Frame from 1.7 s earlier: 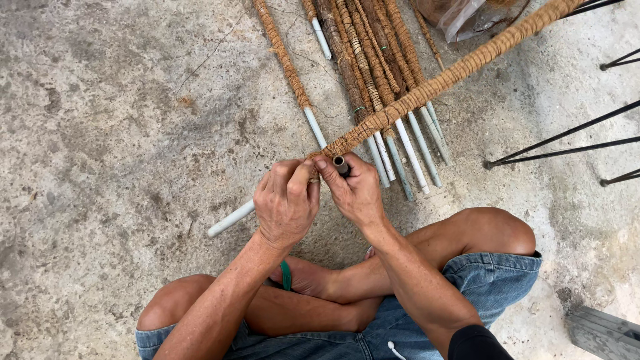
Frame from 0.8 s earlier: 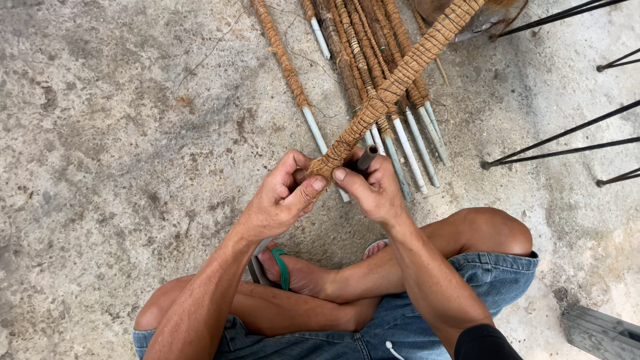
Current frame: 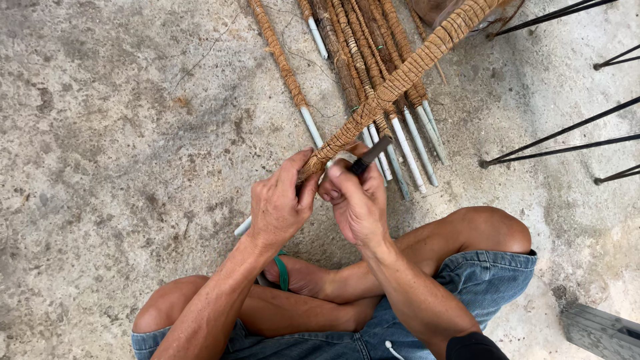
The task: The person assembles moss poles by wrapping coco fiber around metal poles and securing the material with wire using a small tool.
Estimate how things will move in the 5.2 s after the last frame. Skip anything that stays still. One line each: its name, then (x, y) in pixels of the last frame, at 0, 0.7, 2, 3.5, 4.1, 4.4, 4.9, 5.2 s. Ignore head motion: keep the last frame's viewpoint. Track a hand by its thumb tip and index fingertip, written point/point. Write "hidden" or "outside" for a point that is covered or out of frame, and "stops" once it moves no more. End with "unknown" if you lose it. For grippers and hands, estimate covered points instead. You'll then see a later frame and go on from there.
long coco-fiber-wrapped pole: (394, 85) (405, 98) (340, 76) (396, 96) (421, 115) (389, 101) (354, 105) (354, 108)
small dark metal tube tool: (367, 159) (368, 162) (364, 181) (348, 196) (341, 195) (345, 195) (335, 207) (350, 198)
left hand: (315, 176)/(307, 151) (317, 179)/(327, 184) (294, 165)/(301, 159) (312, 173)/(301, 158) (317, 190)/(305, 177) (318, 194)/(316, 167) (319, 193)/(319, 188) (318, 195)/(319, 183)
right hand: (339, 170)/(342, 164) (331, 185)/(324, 161) (360, 173)/(354, 181) (323, 185)/(335, 206) (314, 190)/(324, 202) (317, 192)/(324, 195) (314, 207)/(329, 205) (332, 199)/(334, 199)

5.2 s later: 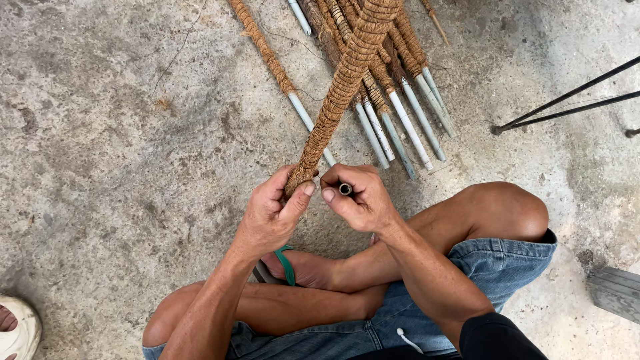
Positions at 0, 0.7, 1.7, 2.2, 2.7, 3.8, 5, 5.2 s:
long coco-fiber-wrapped pole: (344, 85) (398, 98) (359, 88) (349, 97) (357, 92) (379, 80) outside outside
small dark metal tube tool: (345, 190) (325, 200) (328, 173) (333, 186) (340, 181) (341, 165) (336, 155) (333, 148)
left hand: (310, 190)/(311, 174) (303, 187)/(295, 158) (302, 184)/(300, 152) (299, 184)/(313, 168) (303, 183)/(313, 163) (307, 182)/(306, 157) (292, 168)/(289, 136) (292, 157)/(301, 134)
right hand: (326, 193)/(328, 192) (313, 195)/(317, 190) (310, 177)/(321, 171) (312, 186)/(323, 180) (323, 188)/(333, 187) (321, 171)/(317, 172) (307, 166)/(304, 162) (306, 164)/(303, 159)

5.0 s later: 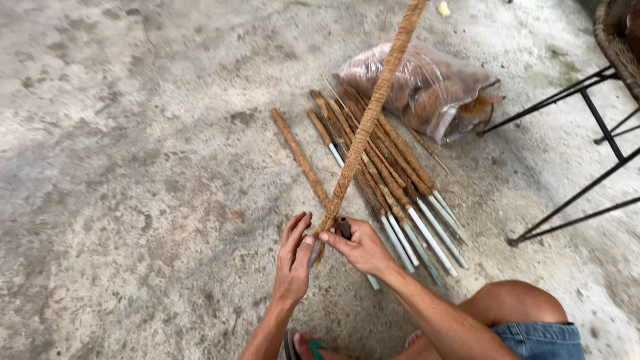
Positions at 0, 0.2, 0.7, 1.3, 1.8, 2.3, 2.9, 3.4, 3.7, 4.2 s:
long coco-fiber-wrapped pole: (367, 122) (351, 100) (361, 103) (318, 127) (363, 141) (390, 155) (376, 152) (342, 148) (337, 150) (359, 153)
small dark metal tube tool: (345, 229) (343, 224) (349, 222) (344, 218) (345, 217) (352, 220) (350, 216) (346, 209) stops
left hand: (311, 237)/(310, 216) (311, 230)/(320, 217) (319, 225)/(332, 233) (305, 224)/(316, 227) (315, 235)/(315, 219) (323, 233)/(317, 216) (317, 232)/(321, 220) (310, 224)/(316, 226) (307, 224)/(310, 222) (317, 227)/(312, 209)
right hand: (323, 236)/(321, 236) (322, 235)/(320, 234) (327, 231)/(326, 235) (342, 214)/(333, 212) (329, 226)/(331, 226) (335, 230)/(338, 234) (328, 229)/(331, 226) (339, 211)/(332, 212) (335, 214)/(329, 209) (328, 227)/(338, 219)

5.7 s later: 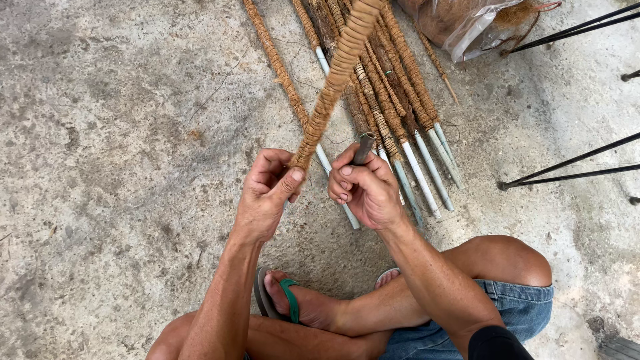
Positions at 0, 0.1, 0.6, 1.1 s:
long coco-fiber-wrapped pole: (337, 79) (330, 77) (383, 92) (418, 104)
small dark metal tube tool: (359, 158) (355, 155) (345, 171) (344, 174)
left hand: (299, 172)/(295, 162) (300, 171)/(293, 159) (314, 178)/(310, 165) (315, 187)/(309, 168)
right hand: (345, 169)/(338, 167) (337, 171)/(329, 164) (327, 177)/(329, 186) (315, 182)/(319, 179)

